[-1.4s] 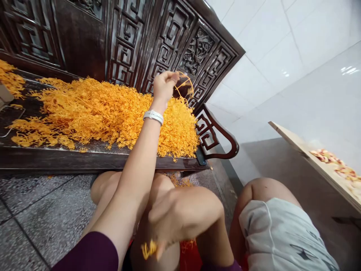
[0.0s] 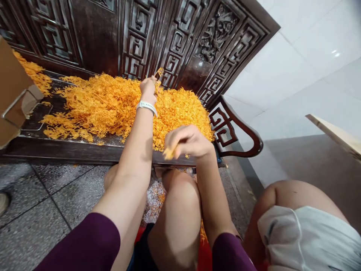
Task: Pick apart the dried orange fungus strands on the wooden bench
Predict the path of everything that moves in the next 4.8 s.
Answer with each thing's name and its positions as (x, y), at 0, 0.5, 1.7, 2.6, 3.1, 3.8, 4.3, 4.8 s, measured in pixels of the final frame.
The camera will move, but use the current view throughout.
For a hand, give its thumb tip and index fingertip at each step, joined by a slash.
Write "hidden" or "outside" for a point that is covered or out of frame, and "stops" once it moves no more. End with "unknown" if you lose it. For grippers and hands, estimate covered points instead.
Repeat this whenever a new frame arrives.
branched orange fungus strand: (159, 76) (183, 88) (176, 79) (181, 103) (186, 79) (184, 75) (173, 76) (163, 66)
left hand: (156, 74)/(156, 79) (180, 84)/(178, 88) (174, 79)/(172, 85) (185, 97)/(184, 100) (178, 86)/(177, 89) (174, 82)/(180, 81) (170, 86)/(172, 83) (160, 76)/(164, 78)
right hand: (173, 139)/(172, 140) (183, 96)/(185, 98) (172, 105)/(171, 108) (176, 110)/(178, 117) (172, 115)/(173, 121) (182, 105)/(180, 115) (177, 113)/(174, 111) (188, 114)/(184, 113)

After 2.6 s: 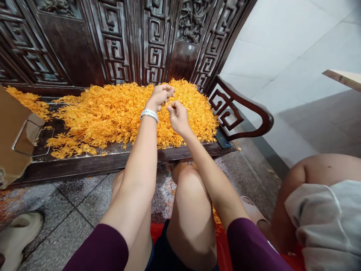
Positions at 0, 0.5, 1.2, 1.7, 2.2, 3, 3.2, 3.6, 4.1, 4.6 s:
branched orange fungus strand: (170, 96) (170, 69) (166, 65) (156, 70) (142, 62) (146, 66) (144, 64) (137, 47) (198, 69) (180, 93)
left hand: (174, 88)/(173, 92) (164, 79)/(164, 82) (158, 76)/(163, 73) (157, 81)/(157, 78) (143, 73)/(146, 75) (149, 76)/(150, 80) (144, 75)/(146, 77) (147, 53)/(151, 63) (186, 51)/(184, 66) (182, 89)/(170, 91)
right hand: (165, 104)/(170, 111) (159, 111)/(163, 117) (170, 98)/(171, 108) (165, 107)/(162, 107) (181, 105)/(176, 105) (173, 177)/(167, 176) unknown

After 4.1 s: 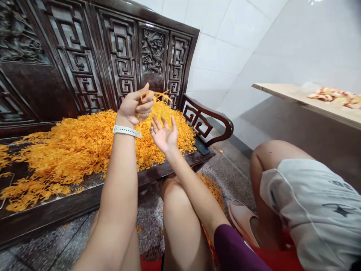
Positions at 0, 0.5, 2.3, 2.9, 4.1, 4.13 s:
branched orange fungus strand: (157, 96) (150, 114) hidden hidden hidden hidden
left hand: (145, 84)/(145, 95) (151, 110)/(140, 114) unknown
right hand: (171, 117)/(163, 118) (169, 121)/(169, 124) (217, 141)/(213, 141) (172, 138)/(172, 134) (152, 105)/(149, 114) (154, 105)/(148, 114)

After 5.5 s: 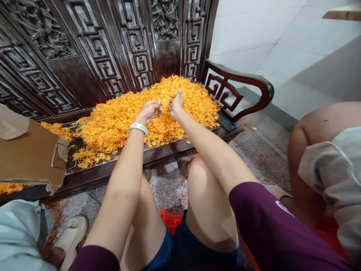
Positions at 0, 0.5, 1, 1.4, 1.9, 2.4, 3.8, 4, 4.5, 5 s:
branched orange fungus strand: (162, 111) (139, 78) (128, 78) (168, 83) (170, 89) (172, 83) (146, 66) (154, 67) (174, 84) (149, 77)
left hand: (161, 101)/(161, 104) (149, 91)/(146, 93) (127, 88)/(128, 91) (161, 84)/(158, 90) (161, 89)/(160, 92) (163, 89)/(162, 92) (138, 75)/(141, 79) (146, 74)/(148, 76) (167, 88)/(164, 92) (145, 80)/(141, 87)

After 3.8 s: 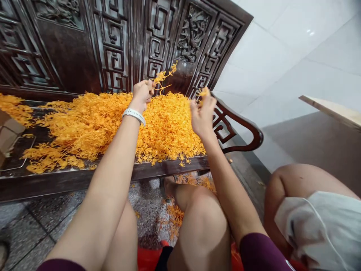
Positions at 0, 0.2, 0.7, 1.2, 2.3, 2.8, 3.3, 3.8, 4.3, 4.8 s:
branched orange fungus strand: (162, 78) (171, 82) (187, 107) (162, 89) (181, 110) (162, 90) (168, 79) (194, 91) (168, 90) (164, 71)
left hand: (150, 83)/(153, 88) (159, 85)/(161, 88) (177, 107)/(173, 109) (156, 90)/(150, 96) (177, 101)/(176, 105) (152, 85)/(152, 93) (159, 56)/(155, 69) (185, 70)/(183, 79) (164, 83)/(165, 88) (155, 56)/(153, 71)

